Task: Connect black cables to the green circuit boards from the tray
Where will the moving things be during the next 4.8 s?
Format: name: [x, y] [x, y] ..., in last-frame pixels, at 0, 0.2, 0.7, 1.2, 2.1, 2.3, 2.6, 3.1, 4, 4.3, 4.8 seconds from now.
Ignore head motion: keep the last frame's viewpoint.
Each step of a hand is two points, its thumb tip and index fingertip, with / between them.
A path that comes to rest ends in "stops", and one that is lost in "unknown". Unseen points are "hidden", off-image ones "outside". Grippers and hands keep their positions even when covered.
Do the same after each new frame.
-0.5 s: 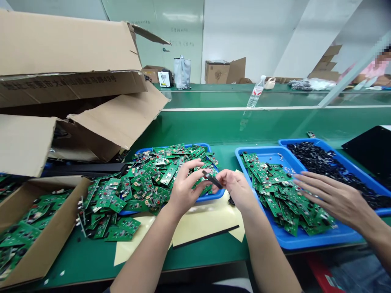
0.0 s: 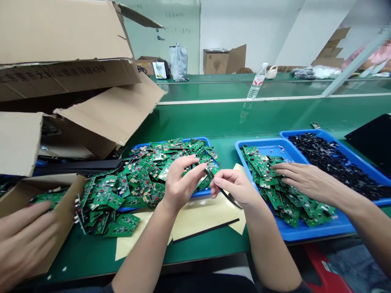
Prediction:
small green circuit board: [206, 173] [206, 171] [206, 169] [210, 174] [208, 178] [207, 177] [208, 181] [212, 186] [209, 174] stops
flexible black strip: [225, 193] [227, 197] [227, 193] [226, 192] [214, 168] [213, 167] [217, 169] [218, 171] [225, 164] [222, 164] [220, 189]
left hand: [201, 172]/[206, 167] [203, 173]/[208, 169] [206, 173]/[206, 164] [211, 181]/[211, 174] [206, 173]/[212, 168] [207, 172]/[212, 165] [207, 174]/[213, 169] [215, 184]/[220, 187] [211, 179]/[215, 166] [211, 178]/[215, 166] [207, 175]/[213, 162]
right hand: [293, 165]/[279, 167] [302, 172]/[290, 166] [213, 177]/[212, 189] [212, 176]/[217, 187] [216, 171]/[214, 171] [216, 172]/[212, 169] [223, 168]/[217, 169] [223, 171]/[217, 169] [220, 174]/[216, 175] [218, 175]/[214, 175] [218, 172]/[215, 179]

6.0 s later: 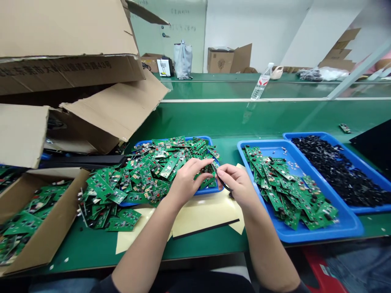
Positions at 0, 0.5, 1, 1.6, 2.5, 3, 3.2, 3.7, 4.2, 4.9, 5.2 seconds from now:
small green circuit board: [213, 171] [213, 180] [210, 184] [208, 178] [207, 171] [286, 175] [283, 171] hidden hidden hidden hidden
flexible black strip: [223, 184] [218, 182] [214, 180] hidden hidden hidden hidden hidden hidden hidden hidden
short black strip: hidden hidden hidden hidden hidden hidden hidden hidden [203, 162] [212, 154] [204, 160]
left hand: [210, 174]/[214, 162] [214, 180]/[219, 166] [212, 178]/[217, 172] [204, 171]/[207, 165] [198, 162]/[199, 165] [202, 163]/[202, 159] [189, 158]/[191, 156] [187, 162]/[191, 159] [196, 162]/[192, 153] [192, 165]/[204, 161] [194, 162]/[198, 158]
right hand: [217, 171]/[218, 180] [215, 173]/[220, 182] [214, 178]/[215, 184] [219, 172]/[224, 177] [213, 173]/[220, 171] [276, 170]/[283, 169] [287, 176]/[294, 174] [197, 169]/[203, 167] [203, 164]/[204, 166] [210, 160]/[211, 153] [205, 166]/[204, 157]

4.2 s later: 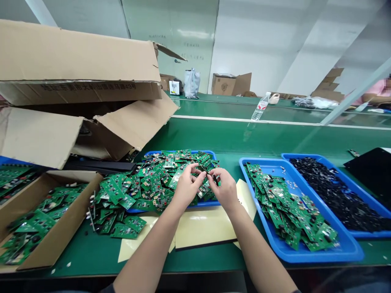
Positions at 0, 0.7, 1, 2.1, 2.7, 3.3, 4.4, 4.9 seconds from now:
small green circuit board: [202, 173] [209, 174] [204, 176] [206, 177] [207, 177] [207, 184] [208, 191] [208, 191]
short black strip: [211, 174] [219, 167] [212, 172] [210, 173] [209, 173] [212, 171] hidden hidden
left hand: [204, 173]/[200, 165] [201, 175]/[212, 173] [203, 173]/[206, 170] [206, 175]/[204, 178] [207, 176]/[208, 176] [208, 179]/[212, 175] [207, 183]/[214, 176] [208, 181]/[215, 177]
right hand: [210, 176]/[211, 178] [217, 173]/[218, 166] [213, 178]/[212, 169] [214, 177]/[208, 167] [211, 177]/[210, 176] [214, 175]/[213, 176] [213, 181]/[211, 184] [213, 181]/[211, 184]

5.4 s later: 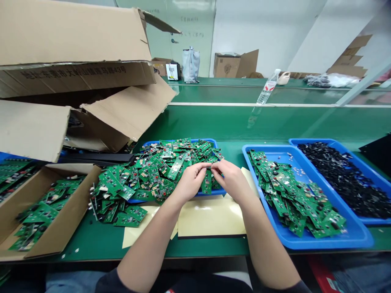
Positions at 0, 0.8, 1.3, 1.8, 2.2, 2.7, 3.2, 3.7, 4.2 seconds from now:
small green circuit board: [207, 181] [206, 165] [209, 170] [212, 167] [213, 172] [205, 165] [209, 168] [219, 174] [213, 169]
short black strip: hidden hidden [211, 161] [213, 161] [218, 161] [208, 161] [212, 168] [223, 163] [215, 168]
left hand: [207, 169]/[216, 168] [204, 165]/[207, 151] [209, 166]/[211, 157] [214, 174]/[212, 160] [216, 178]/[216, 167] [208, 167]/[208, 160] [207, 168]/[210, 163] [215, 177]/[223, 170] [212, 172]/[215, 164]
right hand: [213, 169]/[211, 173] [220, 162]/[220, 152] [212, 167]/[212, 167] [216, 165]/[215, 166] [217, 166]/[218, 169] [216, 175]/[211, 165] [214, 171]/[215, 178] [226, 162]/[227, 169] [216, 171]/[219, 178]

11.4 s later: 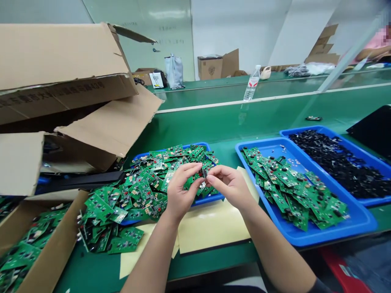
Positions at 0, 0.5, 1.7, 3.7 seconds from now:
small green circuit board: [203, 175] [204, 175] [231, 164] hidden
left hand: [202, 179]/[204, 167] [204, 179]/[207, 168] [208, 170]/[209, 165] [185, 250]/[178, 240]
right hand: [207, 177]/[207, 181] [206, 176]/[211, 180] [226, 153]/[227, 144] unknown

